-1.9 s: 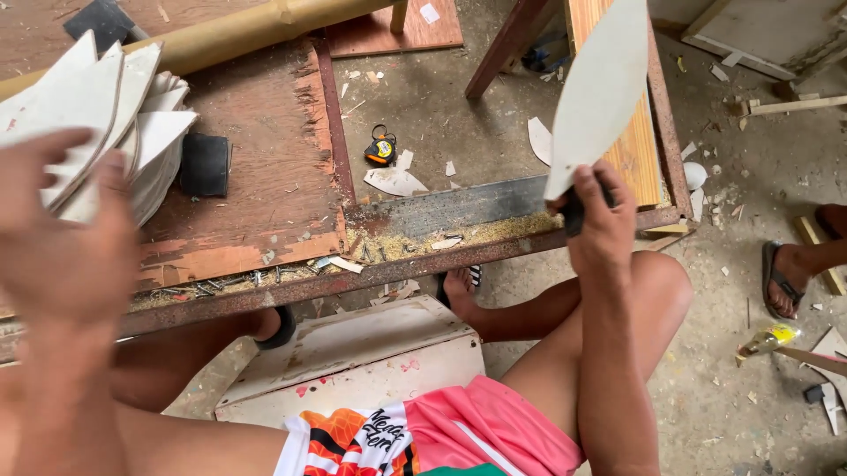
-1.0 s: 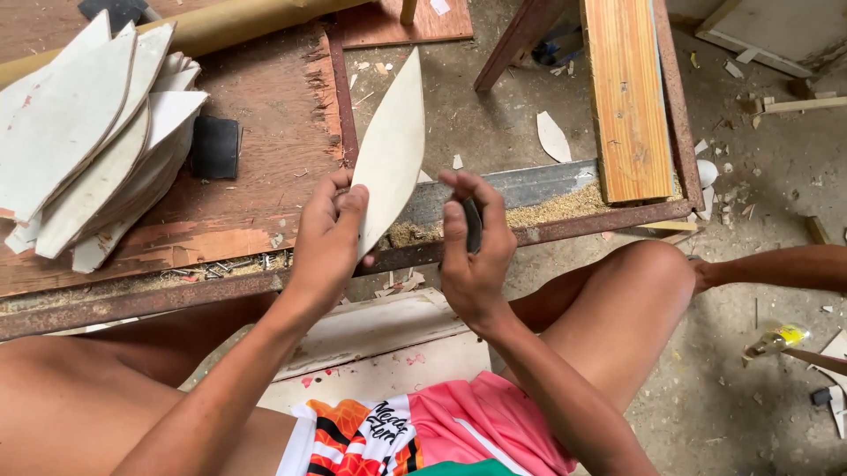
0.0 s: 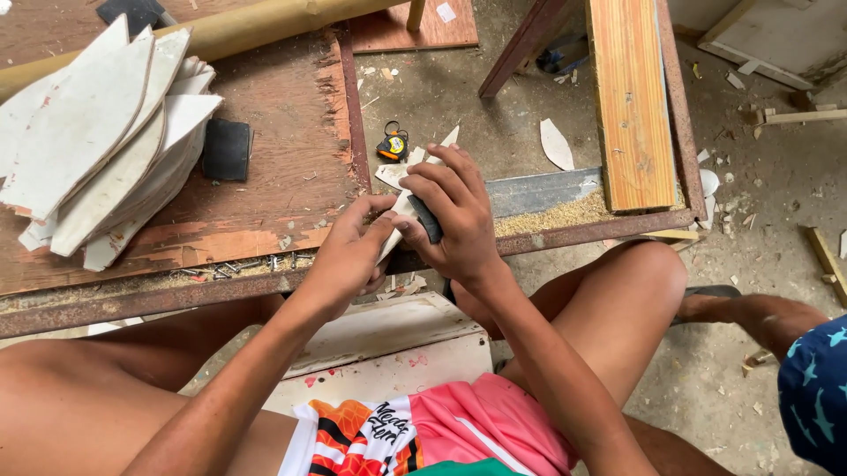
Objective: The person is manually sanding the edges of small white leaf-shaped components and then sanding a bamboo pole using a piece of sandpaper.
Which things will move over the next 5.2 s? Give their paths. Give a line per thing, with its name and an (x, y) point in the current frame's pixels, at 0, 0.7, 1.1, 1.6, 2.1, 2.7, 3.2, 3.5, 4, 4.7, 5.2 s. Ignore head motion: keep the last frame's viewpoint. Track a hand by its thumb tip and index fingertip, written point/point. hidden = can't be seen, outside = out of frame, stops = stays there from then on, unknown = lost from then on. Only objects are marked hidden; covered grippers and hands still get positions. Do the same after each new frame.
white leaf-shaped wooden piece: (413, 198) (413, 202) (428, 211) (445, 215) (458, 239) (450, 247) (432, 192) (436, 157) (477, 176) (459, 168) (430, 148)
black sandpaper piece: (425, 218) (425, 220) (441, 215) (461, 207) (482, 200) (498, 190) (509, 183) (501, 181) (507, 182) (483, 184) (438, 216)
left hand: (388, 216)/(400, 202) (390, 215)/(401, 202) (399, 217)/(411, 213) (412, 230)/(432, 226) (432, 247)/(448, 250) (437, 244)/(450, 244) (407, 218)/(394, 202) (409, 200)/(392, 178) (429, 226)/(423, 212) (418, 219)/(414, 211) (406, 213)/(394, 203)
right hand: (392, 223)/(399, 183) (393, 226)/(400, 184) (446, 216)/(423, 157) (450, 257)/(409, 195) (433, 315)/(388, 257) (482, 237)/(425, 177) (570, 162)/(513, 141) (525, 162)/(509, 135) (539, 154)/(511, 122) (514, 165)/(465, 143) (461, 186)/(438, 182)

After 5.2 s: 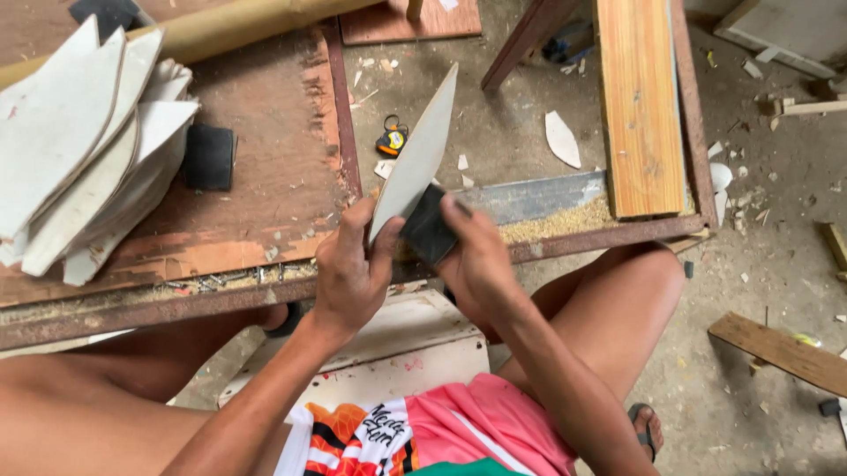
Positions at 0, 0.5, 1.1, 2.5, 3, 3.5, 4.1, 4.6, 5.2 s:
white leaf-shaped wooden piece: (418, 156) (426, 167) (367, 204) (334, 228) (350, 240) (340, 231) (340, 238) (362, 254) (364, 251)
black sandpaper piece: (430, 225) (430, 221) (414, 200) (408, 190) (412, 194) (420, 195) (420, 196) (424, 211) (415, 219)
left hand: (393, 225)/(381, 214) (403, 224)/(392, 214) (385, 206)/(374, 211) (387, 198)/(387, 215) (388, 209)/(394, 218) (387, 200)/(391, 215) (387, 204)/(390, 220) (392, 210)/(396, 220) (388, 215)/(399, 211)
right hand: (454, 194)/(430, 188) (449, 185)/(417, 168) (416, 200)/(393, 155) (413, 204)/(399, 178) (413, 204)/(404, 183) (416, 203)/(406, 180) (414, 203)/(401, 180) (420, 205)/(408, 179) (412, 214)/(404, 197)

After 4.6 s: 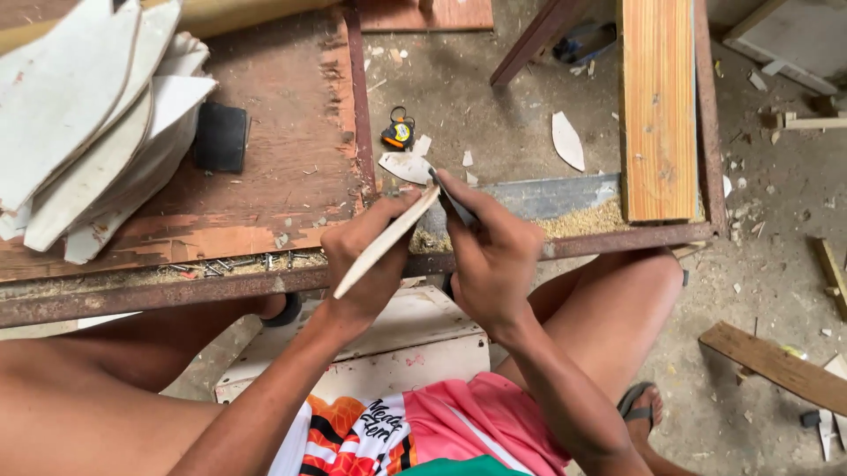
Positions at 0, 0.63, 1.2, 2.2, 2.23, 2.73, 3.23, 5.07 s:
white leaf-shaped wooden piece: (386, 239) (385, 241) (403, 254) (405, 243) (405, 239) (404, 247) (454, 138) (454, 254)
black sandpaper piece: (454, 200) (448, 207) hidden (448, 200) (448, 200) (455, 234) (535, 167) (559, 152)
left hand: (420, 196)/(424, 207) (416, 201)/(427, 198) (434, 220)/(434, 199) (422, 223)/(428, 194) (425, 220)/(430, 196) (432, 218)/(433, 195) (385, 199)/(410, 162) unknown
right hand: (449, 193)/(440, 166) (445, 202)/(439, 183) (452, 229)/(419, 219) (463, 215)/(422, 188) (464, 200)/(430, 173) (455, 219)/(430, 185) (537, 173)/(536, 143) (576, 154)/(568, 126)

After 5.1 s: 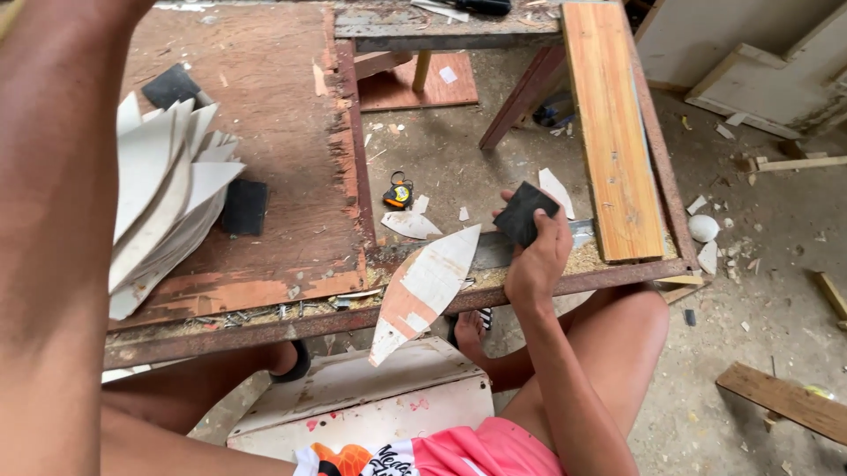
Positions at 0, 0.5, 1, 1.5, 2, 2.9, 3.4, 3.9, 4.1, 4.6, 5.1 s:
black sandpaper piece: (525, 213) (533, 211) (533, 223) (558, 207) (553, 230) (599, 247) (613, 282) (596, 262) (592, 256) (547, 246) (553, 280)
bamboo pole: hidden hidden (324, 262) (317, 290) (313, 297) (319, 294) (315, 326) (332, 311) stops
right hand: (540, 213)/(530, 191) (543, 210)/(537, 199) (558, 226)/(543, 203) (579, 211)/(567, 198) (555, 227)/(563, 242) (604, 241)/(625, 241) (601, 254)/(614, 263) (583, 261)/(606, 234) (617, 276)/(646, 246) (551, 302)/(549, 249) (524, 308)/(544, 259)

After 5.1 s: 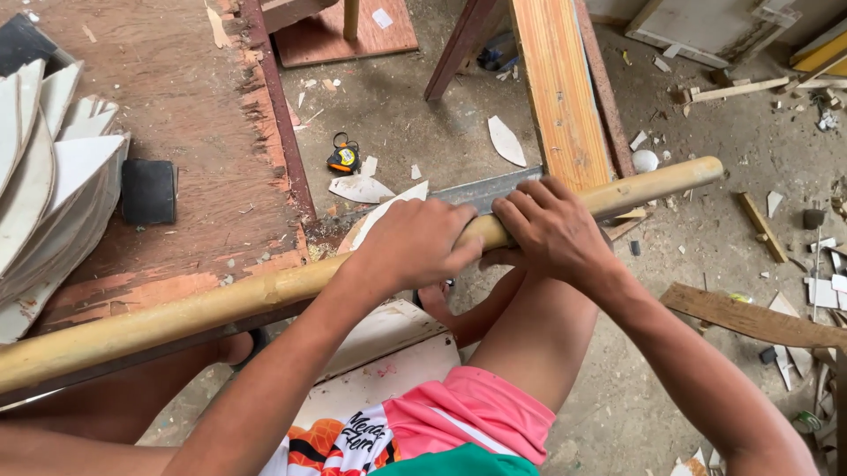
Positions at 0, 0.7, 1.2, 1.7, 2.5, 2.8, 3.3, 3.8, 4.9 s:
black sandpaper piece: (507, 227) (519, 235) (499, 232) (525, 228) (565, 221) (583, 217) (618, 211) (625, 192) hidden
left hand: (474, 238)/(459, 230) (454, 270)/(463, 225) (453, 270)/(463, 207) (450, 268)/(465, 191) (455, 269)/(461, 204) (457, 272)/(461, 196) (454, 274)/(467, 193) (455, 271)/(464, 191) (475, 263)/(454, 240)
right hand: (480, 259)/(497, 207) (522, 275)/(501, 220) (480, 271)/(507, 211) (491, 256)/(508, 224) (541, 234)/(565, 207) (510, 258)/(545, 208) (536, 251)/(563, 196) (604, 225)/(605, 175) (503, 258)/(487, 228)

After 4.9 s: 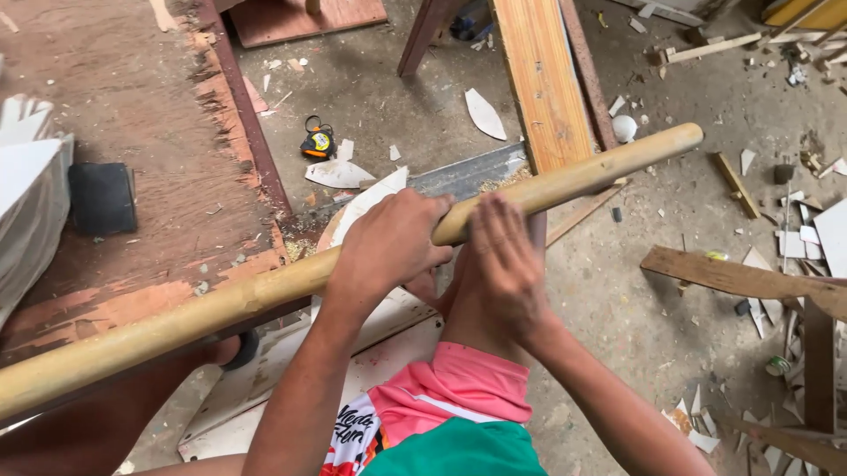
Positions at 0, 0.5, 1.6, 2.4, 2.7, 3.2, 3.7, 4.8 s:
black sandpaper piece: hidden hidden (601, 283) (542, 243) (552, 248) (524, 231) (567, 201) (442, 303)
bamboo pole: (254, 294) (253, 293) (244, 299) (254, 294) (252, 291) (247, 294) (247, 294) (238, 287)
left hand: (458, 252)/(434, 228) (464, 249)/(436, 234) (454, 250)/(449, 207) (485, 231)/(446, 225) (472, 195)/(446, 223) (470, 196)/(448, 220) (471, 194)/(447, 217) (427, 221)/(407, 207)
right hand: (486, 243)/(467, 214) (518, 220)/(510, 196) (604, 269)/(610, 229) (553, 250)/(581, 195) (555, 244)/(558, 212) (529, 205)/(527, 221) (568, 202)/(562, 201) (431, 305)/(436, 291)

